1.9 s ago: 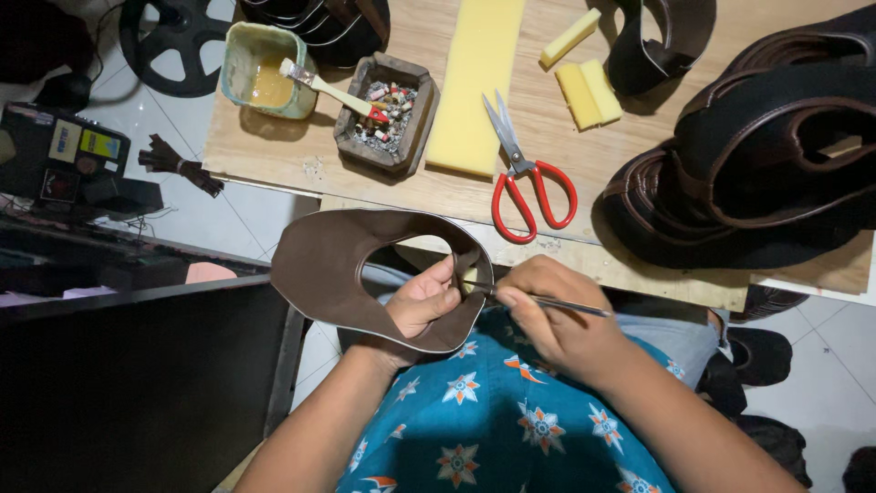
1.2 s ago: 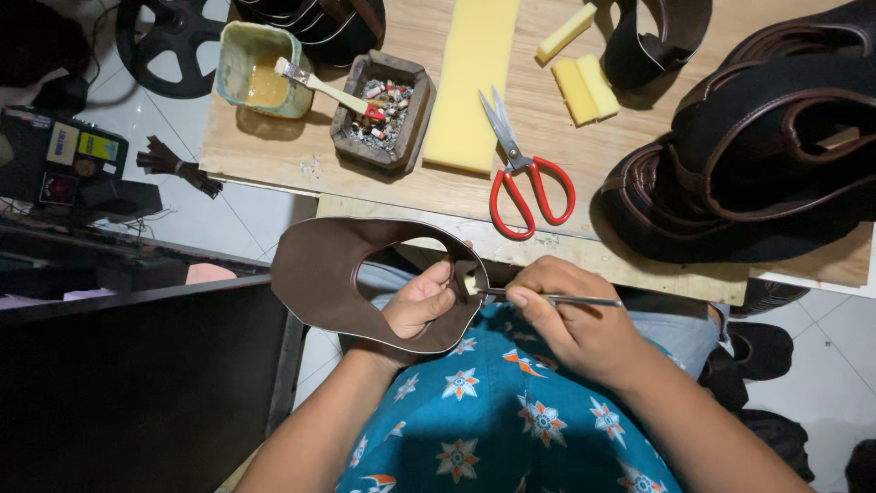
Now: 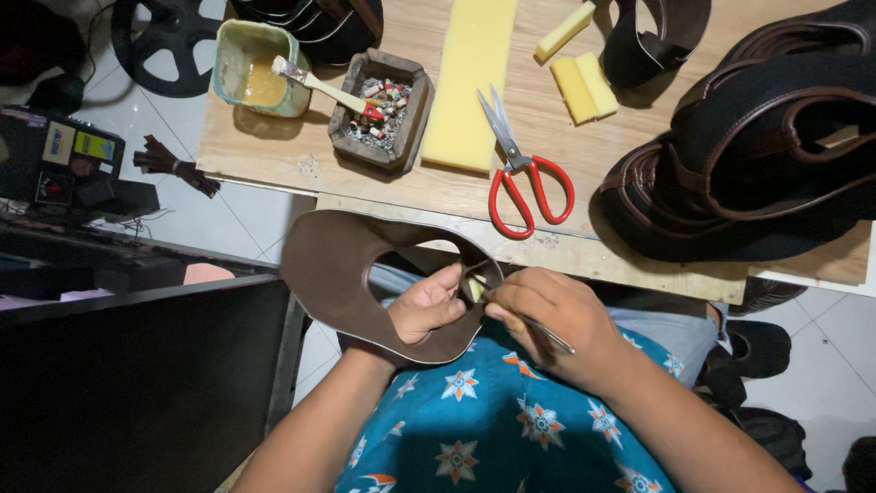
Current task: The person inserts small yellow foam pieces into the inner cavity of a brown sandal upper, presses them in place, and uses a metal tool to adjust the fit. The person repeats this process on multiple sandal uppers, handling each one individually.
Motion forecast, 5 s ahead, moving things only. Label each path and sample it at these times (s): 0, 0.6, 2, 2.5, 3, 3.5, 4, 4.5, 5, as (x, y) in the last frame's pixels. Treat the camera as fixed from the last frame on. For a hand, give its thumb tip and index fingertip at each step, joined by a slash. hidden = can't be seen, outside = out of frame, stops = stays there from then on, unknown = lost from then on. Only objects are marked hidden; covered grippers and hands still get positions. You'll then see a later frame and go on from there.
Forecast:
brown sandal upper: (376, 288) (369, 308) (365, 305) (388, 305) (410, 281) (410, 322) (412, 314) (420, 321) (442, 321)
thin metal tool: (531, 323) (556, 298) hidden hidden hidden (513, 242) (521, 242) (523, 244) hidden
left hand: (465, 306)/(489, 272) (477, 296)/(492, 288) (481, 278)/(487, 262) (490, 287)/(488, 258) (480, 270)/(499, 260) (469, 286)/(478, 276) (479, 301)/(483, 273) (487, 334)/(452, 253) (486, 318)/(475, 252)
right hand: (488, 316)/(495, 299) (511, 291)/(507, 283) (548, 258)/(544, 251) (494, 276)/(515, 277) (502, 277)/(528, 279) (495, 274)/(517, 266) (489, 274)/(509, 257) (492, 283)/(504, 254) (489, 280)/(506, 278)

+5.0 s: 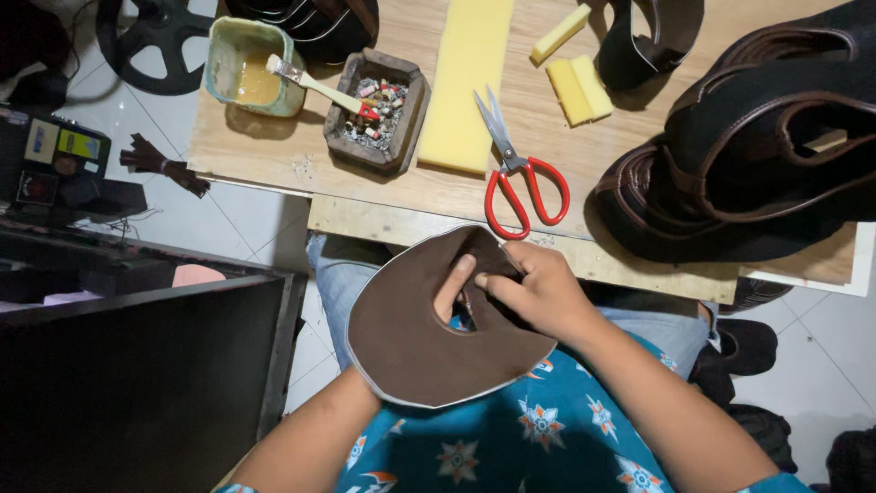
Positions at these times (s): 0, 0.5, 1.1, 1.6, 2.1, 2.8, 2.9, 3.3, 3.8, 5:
brown sandal upper: (438, 322) (395, 273) (419, 350) (440, 358) (431, 363) (530, 188) (571, 160) (535, 91) (551, 188) (485, 228)
thin metal tool: hidden hidden (526, 258) (509, 246) (518, 260) (534, 275) (537, 277) (543, 256) hidden hidden
left hand: (482, 319)/(472, 253) (470, 271)/(479, 257) (463, 265)/(464, 264) (471, 273)/(482, 258) (486, 321)/(481, 275) (453, 240)/(467, 213) (488, 268)/(473, 199) (472, 202)/(464, 173) (477, 198)/(476, 167) (447, 263)/(457, 236)
right hand: (485, 281)/(502, 279) (540, 236)/(522, 236) (516, 268)/(512, 251) (496, 275)/(493, 255) (494, 285)/(493, 269) (521, 232)/(520, 221) (530, 211)/(530, 203) (541, 183)/(528, 182) (510, 204)/(501, 199) (528, 216)/(532, 199)

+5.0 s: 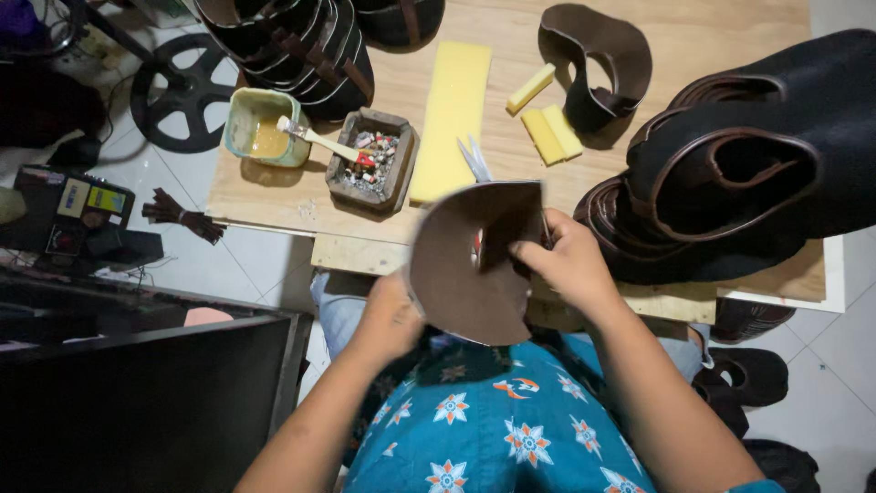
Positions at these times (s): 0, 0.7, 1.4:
brown sandal upper: (476, 260) (414, 283) (424, 306)
left hand: (441, 294)/(449, 268) (483, 263)/(479, 265) (472, 269)/(475, 277)
right hand: (516, 248)/(520, 233) (490, 268)/(487, 270) (495, 261)/(499, 264)

